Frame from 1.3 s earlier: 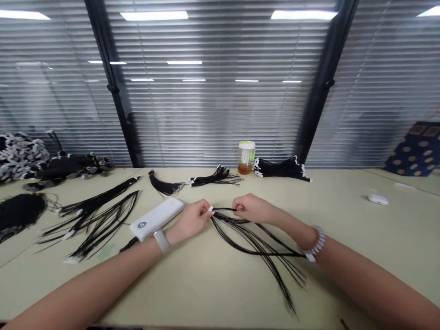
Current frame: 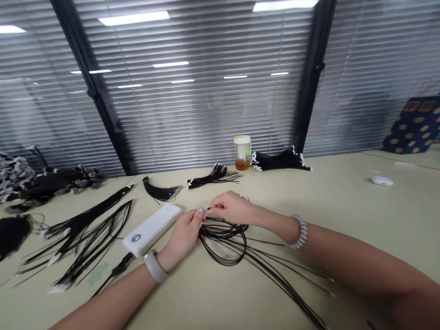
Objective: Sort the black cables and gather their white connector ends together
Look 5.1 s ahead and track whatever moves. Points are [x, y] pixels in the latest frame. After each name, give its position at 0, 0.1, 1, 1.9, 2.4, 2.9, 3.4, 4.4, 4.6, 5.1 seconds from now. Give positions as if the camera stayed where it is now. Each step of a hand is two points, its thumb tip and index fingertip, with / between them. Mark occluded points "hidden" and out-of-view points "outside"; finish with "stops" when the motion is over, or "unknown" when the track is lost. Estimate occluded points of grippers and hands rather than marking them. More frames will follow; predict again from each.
black cable bundle with white connectors: [232, 238] [232, 240] [222, 236] [225, 245] [226, 245] [226, 245] [224, 238] [221, 237] [219, 238] [220, 241]
left hand: [205, 207]/[205, 224] [208, 209]/[206, 226] [202, 203]/[201, 219] [199, 211]/[198, 227] [200, 210]/[197, 227] [201, 209]/[199, 227] [200, 205]/[201, 223] [194, 202]/[198, 221] [192, 202]/[197, 219] [195, 203]/[199, 221]
right hand: [207, 213]/[216, 219] [208, 213]/[214, 221] [224, 202]/[232, 201] [209, 229]/[224, 232] [213, 228]/[225, 231] [216, 225]/[225, 231] [247, 167]/[244, 173] [232, 172]/[235, 158] [233, 175]/[227, 172] [213, 203]/[210, 204]

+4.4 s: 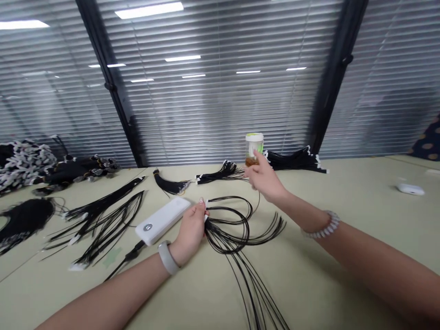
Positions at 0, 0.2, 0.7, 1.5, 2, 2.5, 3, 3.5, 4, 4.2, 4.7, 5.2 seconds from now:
black cable bundle with white connectors: [231, 236] [229, 236] [230, 240] [231, 243] [232, 244] [236, 250] [236, 246] [233, 245] [231, 242] [236, 238] [235, 242] [236, 245]
left hand: [205, 199]/[208, 218] [203, 199]/[207, 216] [205, 200]/[209, 218] [208, 200]/[211, 220] [208, 201]/[211, 221] [214, 207]/[214, 224] [212, 203]/[213, 222] [206, 202]/[211, 220] [209, 202]/[212, 220] [209, 202]/[211, 221] [210, 204]/[213, 220] [212, 205]/[214, 222]
right hand: [244, 171]/[248, 157] [245, 174]/[239, 170] [224, 201]/[221, 202] [224, 204]/[220, 206] [225, 207]/[219, 207] [226, 210]/[221, 212] [232, 211]/[229, 199] [237, 234]/[252, 244] [232, 226]/[239, 234] [251, 190]/[248, 196] [235, 190]/[228, 186] [231, 205]/[237, 215]

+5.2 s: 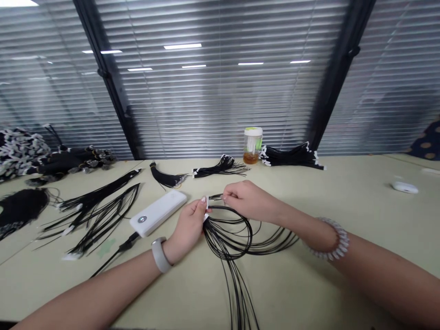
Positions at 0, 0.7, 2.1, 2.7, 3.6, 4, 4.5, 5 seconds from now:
black cable bundle with white connectors: [230, 237] [234, 241] [226, 235] [227, 238] [225, 240] [224, 229] [226, 237] [226, 245]
left hand: [208, 198]/[209, 215] [212, 203]/[213, 220] [204, 195]/[209, 206] [203, 197]/[207, 209] [205, 198]/[203, 212] [199, 192]/[199, 209] [203, 195]/[200, 214] [209, 200]/[204, 219]
right hand: [226, 198]/[232, 208] [222, 201]/[226, 211] [229, 224]/[244, 235] [218, 225]/[224, 234] [215, 225]/[223, 232] [247, 177]/[244, 184] [227, 193]/[223, 199] [221, 204]/[226, 211]

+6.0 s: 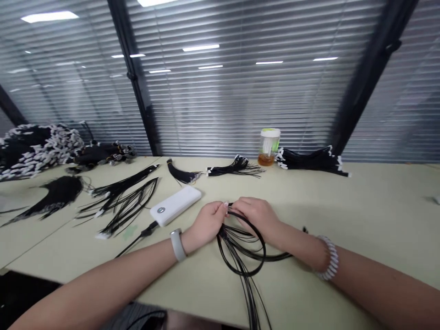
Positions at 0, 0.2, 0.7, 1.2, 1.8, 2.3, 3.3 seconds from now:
black cable bundle with white connectors: [242, 245] [239, 232] [235, 216] [237, 222] [234, 232] [236, 236] [234, 240]
left hand: [229, 201]/[224, 218] [223, 193]/[221, 210] [212, 186]/[217, 199] [219, 190]/[220, 204] [217, 193]/[219, 208] [220, 195]/[221, 211] [216, 197]/[217, 216]
right hand: [235, 215]/[235, 216] [238, 206]/[237, 206] [236, 205]/[237, 198] [243, 204]/[238, 191] [245, 217]/[244, 228] [265, 235]/[264, 242] unknown

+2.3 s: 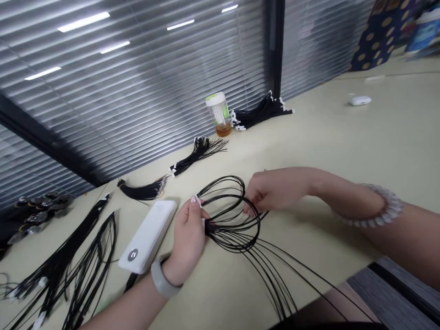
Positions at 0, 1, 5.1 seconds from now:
left hand: [194, 196]/[206, 211] [193, 201]/[204, 220] [197, 202]/[208, 218]

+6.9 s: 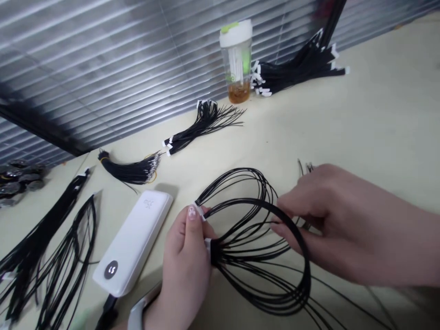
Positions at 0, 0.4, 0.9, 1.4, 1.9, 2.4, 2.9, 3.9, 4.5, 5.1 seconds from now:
black cable bundle with white connectors: [254, 256] [253, 248] [253, 245] [254, 243] [253, 246] [263, 249] [268, 254] [284, 277] [278, 270] [219, 171]
left hand: [195, 206]/[211, 227] [195, 205]/[210, 222] [195, 205]/[208, 230] [197, 204]/[208, 236] [200, 206]/[211, 239] [215, 214]/[222, 245] [221, 218]/[226, 245] [228, 225]/[230, 255] [224, 222]/[227, 246] [173, 127]/[177, 157]
right hand: [293, 228]/[322, 243] [281, 255]/[319, 268] [268, 235]/[289, 246] [287, 181]/[275, 170] [296, 179]/[278, 146] [258, 204]/[275, 221] [256, 208]/[275, 226] [252, 225]/[262, 239] [256, 222]/[258, 229] [226, 133]/[231, 141]

